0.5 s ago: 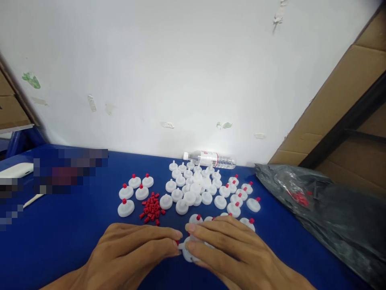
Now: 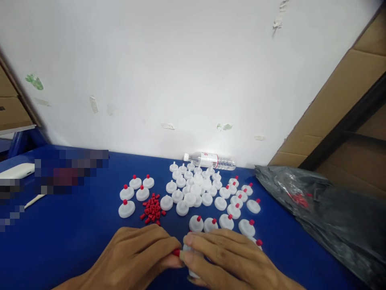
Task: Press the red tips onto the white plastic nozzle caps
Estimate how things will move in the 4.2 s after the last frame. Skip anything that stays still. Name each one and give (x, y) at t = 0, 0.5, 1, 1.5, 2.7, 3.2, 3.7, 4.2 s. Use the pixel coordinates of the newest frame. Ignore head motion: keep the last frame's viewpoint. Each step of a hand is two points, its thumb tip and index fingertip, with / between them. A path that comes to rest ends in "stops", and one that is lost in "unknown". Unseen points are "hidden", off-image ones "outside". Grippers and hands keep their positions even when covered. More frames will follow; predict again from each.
white plastic nozzle cap: (192, 258) (194, 253) (240, 186) (236, 194) hidden hidden (228, 202) (228, 202)
small red tip: (177, 253) (178, 249) (234, 174) hidden hidden hidden hidden hidden
left hand: (174, 259)/(178, 256) (174, 248)/(181, 249) (164, 224)/(166, 224) (156, 227)/(158, 222) (156, 232)/(169, 229) (157, 230)/(172, 227) unknown
right hand: (196, 278)/(185, 262) (206, 263)/(185, 257) (238, 190)/(229, 179) (233, 192)/(227, 190) (230, 197)/(224, 196) (231, 200)/(223, 199) (234, 195)/(223, 194) (230, 196)/(223, 191)

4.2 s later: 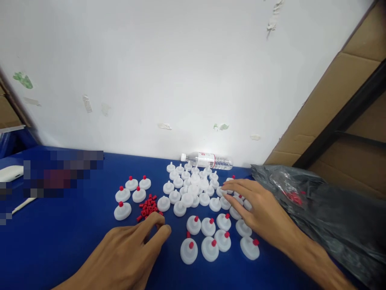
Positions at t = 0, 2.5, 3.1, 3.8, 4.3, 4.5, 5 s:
white plastic nozzle cap: (215, 205) (208, 278) (203, 264) (203, 255) (204, 249) (235, 210) (218, 203)
small red tip: hidden hidden hidden (175, 267) (181, 255) (220, 208) (221, 197)
left hand: (145, 234)/(167, 233) (172, 249)/(182, 249) (164, 251)/(180, 237) (159, 265)/(180, 258) (172, 257)/(181, 249) (167, 232)/(182, 226) (153, 242)/(183, 219)
right hand: (227, 195)/(220, 190) (191, 288)/(191, 265) (200, 281)/(194, 249) unknown

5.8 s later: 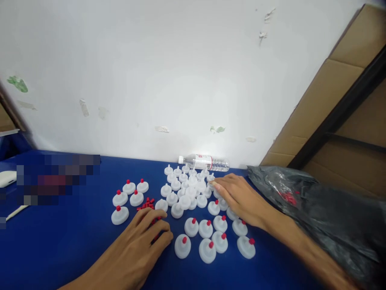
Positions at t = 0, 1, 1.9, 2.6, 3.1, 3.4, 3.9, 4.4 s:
white plastic nozzle cap: (212, 184) (171, 214) (169, 225) (221, 177) hidden hidden hidden (218, 178)
white plastic nozzle cap: hidden hidden hidden hidden hidden (217, 183) (216, 172) (184, 210)
small red tip: hidden (155, 217) (157, 224) hidden hidden hidden hidden (220, 172)
small red tip: hidden hidden hidden hidden (164, 225) (164, 225) (164, 225) (162, 216)
left hand: (164, 234)/(175, 244) (159, 220)/(161, 217) (156, 223)/(164, 225) (150, 234)/(153, 248) (155, 228)/(167, 222) (160, 229)/(172, 221) (160, 228)/(171, 221) (157, 221)/(167, 208)
right hand: (216, 186)/(212, 194) (175, 228)/(164, 209) (184, 236)/(163, 242) (217, 176)/(215, 182) (213, 175)/(211, 172) (214, 183)/(214, 180) (215, 176)/(212, 170) (179, 224)/(176, 204)

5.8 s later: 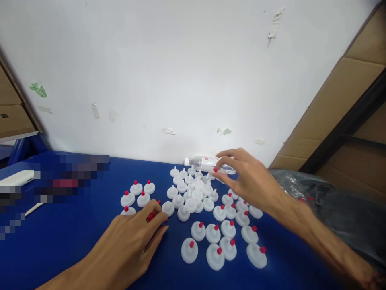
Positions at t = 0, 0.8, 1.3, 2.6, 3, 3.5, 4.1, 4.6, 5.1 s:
white plastic nozzle cap: (224, 172) (219, 191) stops
white plastic nozzle cap: hidden hidden (212, 178) (178, 229) (177, 235) (176, 238) (182, 213) (179, 220) (177, 219)
small red tip: hidden hidden hidden (164, 228) (162, 233) (163, 225) (165, 215) (165, 220) (164, 222)
left hand: (159, 222)/(166, 222) (146, 230)/(163, 235) (162, 234)/(174, 228) (159, 230)/(168, 234) (160, 235)/(158, 255) (162, 237)/(160, 258) (169, 220)/(166, 231) (164, 221)/(165, 229) (164, 234)/(157, 261)
right hand: (215, 172)/(216, 169) (214, 176)/(210, 175) (214, 177)/(212, 182) (178, 237)/(178, 246) (183, 240)/(176, 257) (185, 242)/(179, 263) (174, 229)/(172, 212) (175, 236)/(165, 211) (172, 245)/(162, 225)

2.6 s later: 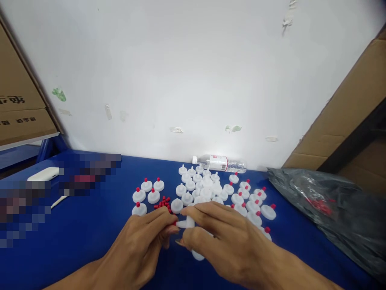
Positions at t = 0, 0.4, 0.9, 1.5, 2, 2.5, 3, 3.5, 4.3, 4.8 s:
white plastic nozzle cap: (189, 225) (188, 231) (187, 234) (192, 210) (190, 217) (188, 215) (186, 214) (182, 224) (187, 223) (182, 232)
small red tip: (174, 223) (172, 228) (174, 221) (175, 211) (176, 216) (174, 218) (173, 220) hidden hidden hidden
left hand: (170, 225)/(179, 230) (171, 230)/(169, 249) (173, 232)/(171, 252) (179, 216)/(176, 226) (174, 217)/(175, 225) (175, 230)/(168, 255) (177, 223)/(178, 221) (168, 224)/(178, 227) (169, 244)/(175, 196) (183, 257)/(193, 211)
right hand: (189, 233)/(189, 241) (194, 236)/(187, 253) (196, 239)/(190, 258) (185, 225)/(182, 209) (185, 232)/(176, 207) (183, 241)/(173, 220) (186, 223)/(172, 209) (172, 228)/(178, 216) (170, 240)/(176, 198) (162, 279)/(183, 185)

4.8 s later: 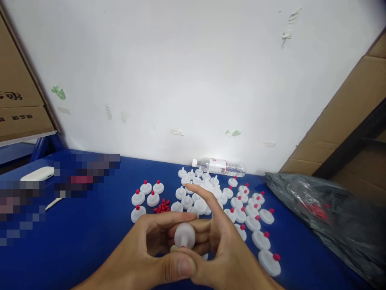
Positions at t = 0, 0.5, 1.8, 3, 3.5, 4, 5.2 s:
white plastic nozzle cap: (185, 236) (186, 227) (233, 173) hidden hidden hidden hidden
white plastic nozzle cap: hidden hidden hidden (223, 235) (208, 246) (204, 254) (243, 187)
small red tip: hidden hidden hidden (187, 235) (188, 245) (190, 255) hidden
left hand: (188, 262)/(195, 215) (177, 249)/(184, 206) (167, 219)/(172, 226) (178, 242)/(188, 231) unknown
right hand: (166, 286)/(185, 188) (172, 253)/(183, 234) (226, 172)/(223, 171) (206, 255)/(205, 232) (209, 268)/(206, 246) (199, 262)/(192, 247) (241, 183)/(236, 184)

